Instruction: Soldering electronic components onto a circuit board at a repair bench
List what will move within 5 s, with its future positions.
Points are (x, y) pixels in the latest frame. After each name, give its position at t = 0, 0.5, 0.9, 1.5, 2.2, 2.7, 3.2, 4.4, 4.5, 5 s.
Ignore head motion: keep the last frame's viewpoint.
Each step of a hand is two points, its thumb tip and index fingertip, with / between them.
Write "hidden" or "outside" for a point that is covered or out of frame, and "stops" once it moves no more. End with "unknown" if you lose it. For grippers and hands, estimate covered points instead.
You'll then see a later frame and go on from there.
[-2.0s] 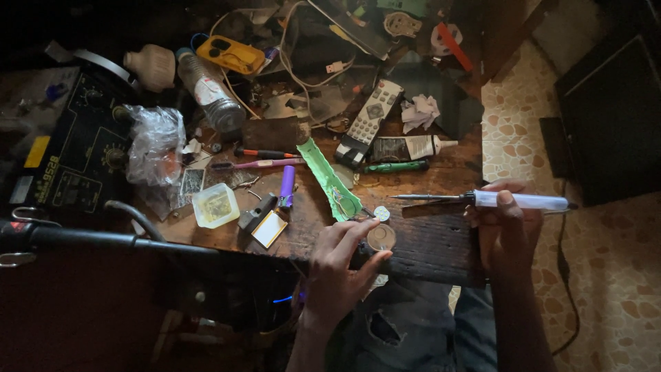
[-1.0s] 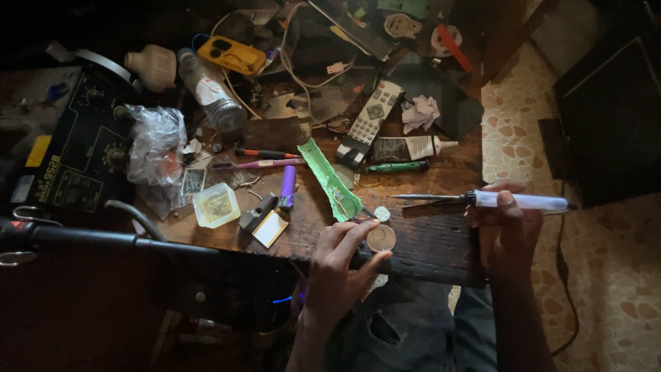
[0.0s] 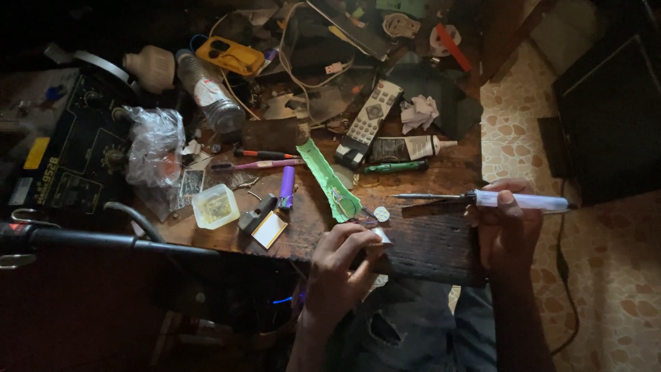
soldering iron with white handle: (496, 199) (500, 199) (497, 199) (482, 214) stops
small silver reflector cone: (380, 238) (378, 239) (370, 246) stops
left hand: (377, 244)/(376, 242) (374, 250)/(377, 249) (384, 252)/(365, 255) (380, 260)/(364, 236) (374, 250)/(367, 235) (374, 249)/(367, 236) (376, 249)/(369, 234) (375, 247)/(368, 231) (374, 247)/(370, 233) (376, 249)/(373, 240)
right hand: (502, 193)/(495, 191) (506, 191)/(491, 192) (505, 194)/(494, 194) (495, 204)/(483, 204) (479, 201)/(472, 205) (476, 202)/(470, 209) (477, 201)/(470, 212) (487, 202)/(478, 205) stops

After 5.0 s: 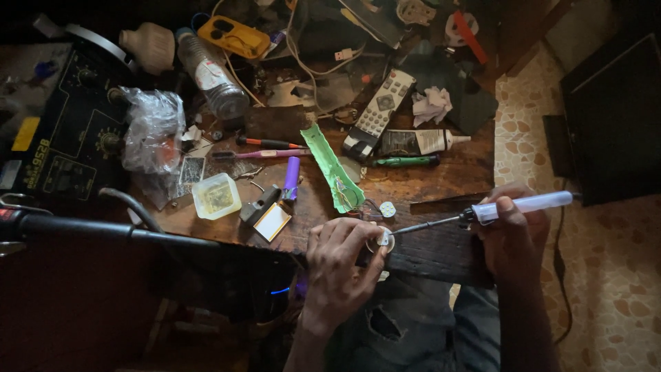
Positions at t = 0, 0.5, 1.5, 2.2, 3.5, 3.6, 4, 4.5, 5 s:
soldering iron with white handle: (493, 211) (494, 211) (504, 205) stops
left hand: (385, 246)/(383, 237) (381, 241)/(384, 221) (388, 248)/(377, 228) (383, 241)/(381, 230) (390, 241)/(387, 235) (391, 239)/(386, 236) (389, 238)/(386, 232) stops
right hand: (502, 201)/(491, 205) (504, 202)/(494, 204) (517, 195)/(499, 202) (521, 195)/(502, 201) stops

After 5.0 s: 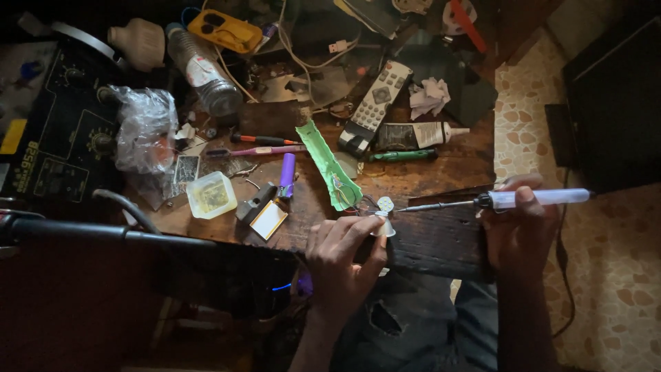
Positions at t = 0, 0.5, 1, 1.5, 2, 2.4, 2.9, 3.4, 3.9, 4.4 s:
small silver reflector cone: (384, 227) (380, 225) (378, 228) (378, 227) (379, 225) (380, 222) (373, 224) (372, 222) (378, 230) (379, 233)
left hand: (382, 233)/(383, 225) (399, 241)/(377, 226) (384, 236)/(378, 223) (383, 233)/(379, 225) (380, 236)/(379, 229) (381, 237)/(383, 228) (386, 233)/(372, 224) (382, 233)/(371, 216) (385, 234)/(376, 218) (342, 225)/(340, 215)

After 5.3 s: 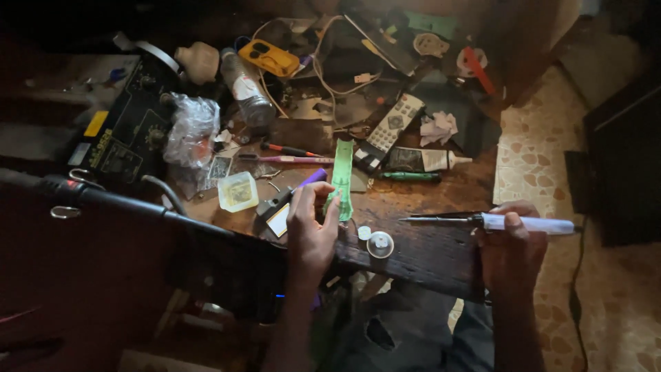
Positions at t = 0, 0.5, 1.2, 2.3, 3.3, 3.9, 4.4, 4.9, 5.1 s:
soldering iron with white handle: (499, 222) (498, 222) (491, 201) (450, 176) stops
green plastic flashlight casing: (342, 180) (339, 181) (365, 187) (373, 198) stops
small white round LED board: (365, 232) (342, 240) (341, 250) (339, 244) hidden hidden hidden hidden hidden
thin dark metal tweezers: (444, 219) (444, 219) (444, 219) (427, 210) (415, 204) stops
left hand: (338, 199)/(335, 194) (323, 199)/(325, 197) (351, 207)/(352, 196) (356, 206)/(357, 207) (367, 225)/(365, 196) (360, 212)/(357, 191) stops
right hand: (511, 219)/(501, 217) (512, 216)/(501, 216) (496, 196)/(497, 191) (459, 159)/(452, 171) (463, 163)/(458, 173) (457, 166)/(456, 173) stops

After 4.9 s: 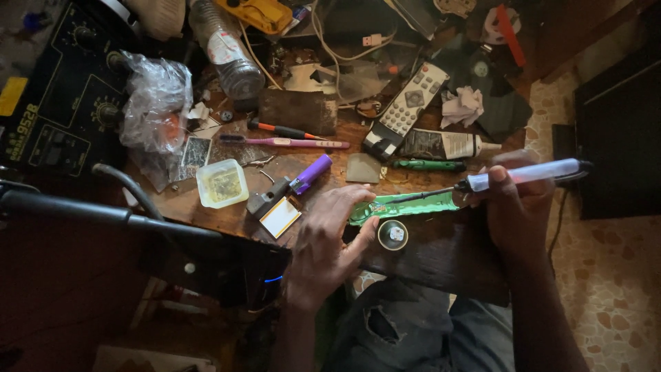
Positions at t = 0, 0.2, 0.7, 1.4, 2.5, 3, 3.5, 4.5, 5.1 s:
right hand: (497, 170)/(494, 172) (497, 167)/(489, 173) (498, 169)/(490, 174) (497, 166)/(488, 174) (500, 168)/(490, 172) (511, 165)/(499, 172) stops

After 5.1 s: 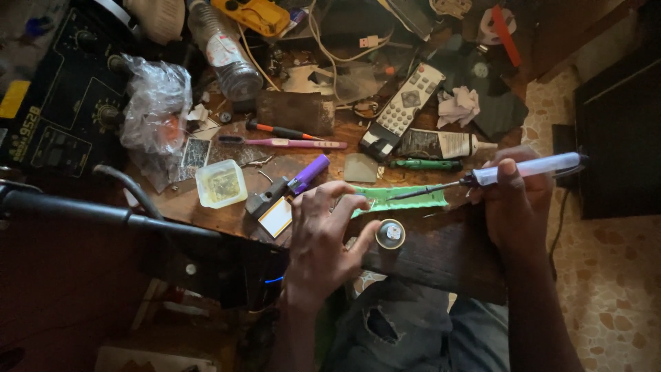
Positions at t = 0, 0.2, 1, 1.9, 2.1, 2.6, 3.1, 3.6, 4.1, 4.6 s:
soldering iron with white handle: (490, 176) (491, 176) (479, 176) (503, 173) (507, 167) (504, 173) (498, 175) (505, 176) (512, 180) (513, 183)
green plastic flashlight casing: (395, 197) (396, 201) (403, 220) (405, 207) (404, 205) (408, 204) (397, 219) (396, 216) (412, 217) (412, 214)
small white round LED board: (352, 243) (357, 246) hidden (346, 240) hidden hidden hidden hidden hidden (336, 189)
left hand: (379, 227)/(366, 205) (361, 213)/(364, 213) (367, 216)/(367, 219) (363, 211)/(364, 203) (369, 212)/(378, 200) (374, 205)/(375, 171) (377, 205)/(376, 201) (374, 197)/(372, 195) (390, 192)/(394, 196) (381, 195)/(394, 199)
right hand: (506, 162)/(493, 167) (508, 164)/(494, 169) (491, 162)/(484, 167) (528, 164)/(508, 165) (532, 161)/(509, 162) (527, 161)/(505, 166) (521, 165)/(503, 168) (533, 171)/(513, 171) (539, 170)/(511, 171) (542, 174)/(509, 174)

